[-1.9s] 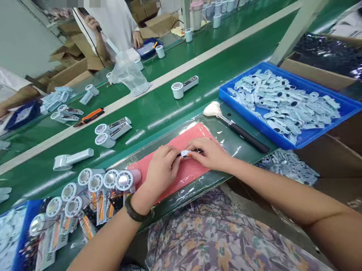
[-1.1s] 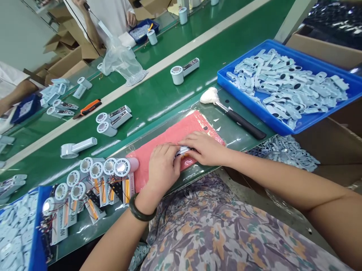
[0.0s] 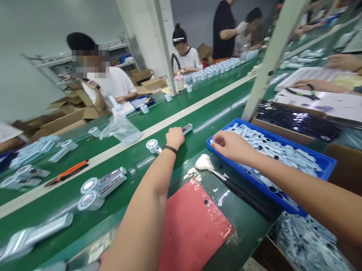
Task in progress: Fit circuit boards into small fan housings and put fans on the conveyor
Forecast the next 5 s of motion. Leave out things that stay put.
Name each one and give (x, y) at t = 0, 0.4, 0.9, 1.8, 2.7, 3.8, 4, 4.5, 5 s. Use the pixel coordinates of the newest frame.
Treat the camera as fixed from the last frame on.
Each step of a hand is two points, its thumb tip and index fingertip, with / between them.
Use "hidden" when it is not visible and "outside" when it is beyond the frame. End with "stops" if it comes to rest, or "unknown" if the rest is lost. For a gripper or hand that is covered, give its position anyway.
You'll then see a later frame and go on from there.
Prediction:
light blue handheld fan: (183, 131) (179, 221) (178, 266) outside (163, 162) stops
light blue handheld fan: (102, 193) (102, 193) (102, 193) (102, 193) (102, 193) (190, 242) (190, 241) (190, 245) (182, 247)
light blue handle cover plate: (213, 142) (217, 229) (186, 236) (194, 252) hidden hidden hidden hidden hidden
light blue handle cover plate: hidden hidden hidden hidden hidden hidden hidden (202, 200) (190, 237)
left hand: (185, 136)/(182, 132) (174, 219)/(179, 207) (183, 244)/(184, 240) (188, 262)/(192, 246) (142, 164)/(144, 156) (183, 250)/(189, 237) (179, 252)/(186, 234) (185, 254)/(182, 226) (185, 249)/(188, 241)
right hand: (211, 146)/(212, 145) (221, 234)/(218, 236) (192, 239)/(190, 239) (195, 260)/(183, 241) (229, 150)/(229, 152) (230, 149)/(234, 143) (226, 144)/(230, 138) (211, 203)/(201, 194) (192, 243)/(192, 235)

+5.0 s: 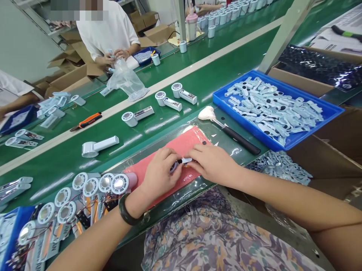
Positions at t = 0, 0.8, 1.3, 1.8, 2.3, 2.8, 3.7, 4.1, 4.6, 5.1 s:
light blue handheld fan: (179, 163) (185, 175) (189, 180) (186, 173) (184, 141) (177, 81) (190, 85) stops
light blue handheld fan: (137, 116) (137, 116) (137, 116) (137, 116) (137, 116) (145, 110) (152, 104) (162, 123) (174, 155) (183, 157)
light blue handle cover plate: (186, 160) (188, 169) (192, 173) (188, 169) hidden hidden hidden hidden hidden hidden
light blue handle cover plate: hidden hidden hidden hidden hidden hidden (201, 145) (200, 146) (180, 152) (187, 156)
left hand: (181, 163)/(184, 161) (188, 175)/(190, 170) (189, 178)/(191, 172) (184, 174)/(187, 170) (173, 146)/(177, 143) (172, 92)/(177, 90) (152, 111)/(150, 107) (159, 131)/(162, 123) (178, 159)/(179, 150) (180, 164)/(182, 161)
right hand: (187, 162)/(187, 160) (193, 174)/(181, 168) (193, 175)/(184, 168) (192, 172)/(182, 164) (213, 137)/(203, 127) (230, 99)/(231, 100) (200, 144)/(192, 144) (204, 148)/(203, 146) (187, 153)/(186, 153) (186, 162)/(180, 152)

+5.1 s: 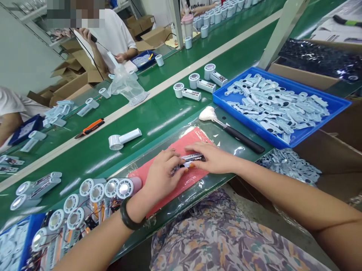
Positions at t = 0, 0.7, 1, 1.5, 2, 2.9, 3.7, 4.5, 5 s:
light blue handheld fan: (186, 160) (188, 163) (169, 119) (169, 103) stops
light blue handheld fan: (124, 139) (124, 139) (124, 139) (130, 132) (181, 154) (179, 165) (185, 171) (155, 114) (155, 114)
light blue handheld fan: (34, 194) (34, 194) (34, 194) (34, 194) (34, 194) (34, 194) (34, 194) (34, 194) (86, 175)
light blue handle cover plate: hidden hidden hidden hidden (195, 138) (184, 162) (188, 170) hidden hidden
left hand: (183, 166)/(185, 163) (185, 170)/(187, 162) (161, 117)/(166, 117) (135, 138)/(131, 129) (172, 160)/(176, 147) (179, 165)/(183, 164) (184, 177)/(188, 170) (93, 144)/(103, 134) unknown
right hand: (189, 164)/(182, 154) (190, 169)/(181, 160) (230, 110)/(222, 109) (229, 91)/(227, 92) (198, 136)/(194, 138) (186, 161)/(184, 161) (187, 176)/(181, 167) unknown

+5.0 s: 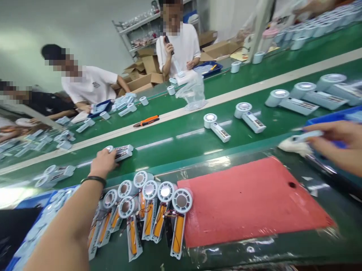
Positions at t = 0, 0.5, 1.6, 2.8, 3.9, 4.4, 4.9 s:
light blue handheld fan: (152, 163) (218, 167) (242, 200) (240, 200) (204, 129) stops
light blue handheld fan: (115, 149) (115, 149) (115, 149) (115, 149) (132, 146) (238, 180) (254, 201)
light blue handle cover plate: hidden (277, 178) (267, 204) (260, 206) hidden hidden hidden

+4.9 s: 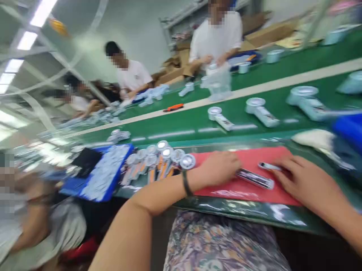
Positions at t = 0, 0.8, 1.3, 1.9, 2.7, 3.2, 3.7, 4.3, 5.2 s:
light blue handheld fan: (249, 176) (244, 169) (247, 175) (243, 184) (201, 116) (210, 116) stops
light blue handheld fan: (118, 138) (118, 138) (118, 138) (118, 138) (123, 135) (127, 133) (131, 130) (243, 168) (242, 180)
light blue handle cover plate: (270, 167) (249, 170) (252, 176) (248, 184) hidden hidden hidden hidden hidden
light blue handle cover plate: hidden hidden hidden hidden hidden hidden hidden (265, 166) (249, 180)
left hand: (237, 174)/(237, 170) (245, 172)/(248, 169) (243, 177)/(245, 178) (240, 186)/(247, 182) (191, 114)/(201, 113) (128, 138)/(127, 136) (132, 131)/(130, 134) (236, 170)/(238, 166) (239, 181)/(244, 177)
right hand: (273, 167)/(272, 170) (257, 174)/(251, 173) (254, 178)/(248, 169) (250, 189)/(241, 176) (340, 123)/(347, 113) unknown

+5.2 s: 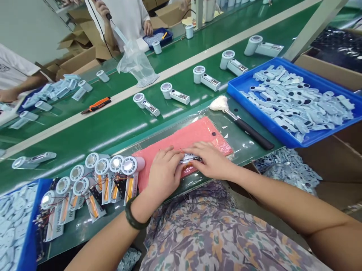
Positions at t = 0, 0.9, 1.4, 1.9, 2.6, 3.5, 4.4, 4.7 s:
light blue handheld fan: (186, 160) (135, 120) (136, 110) stops
light blue handheld fan: (33, 160) (33, 160) (36, 150) (29, 132) (177, 158) (180, 166) (131, 137) (110, 118)
light blue handle cover plate: hidden hidden hidden (194, 127) (193, 133) (186, 163) hidden hidden
left hand: (182, 163)/(186, 157) (127, 116)/(135, 116) (59, 145)/(54, 141) (72, 131)/(69, 131) (175, 161)/(174, 155) (179, 171)/(183, 164) (136, 133)/(144, 133) (116, 116)/(122, 118)

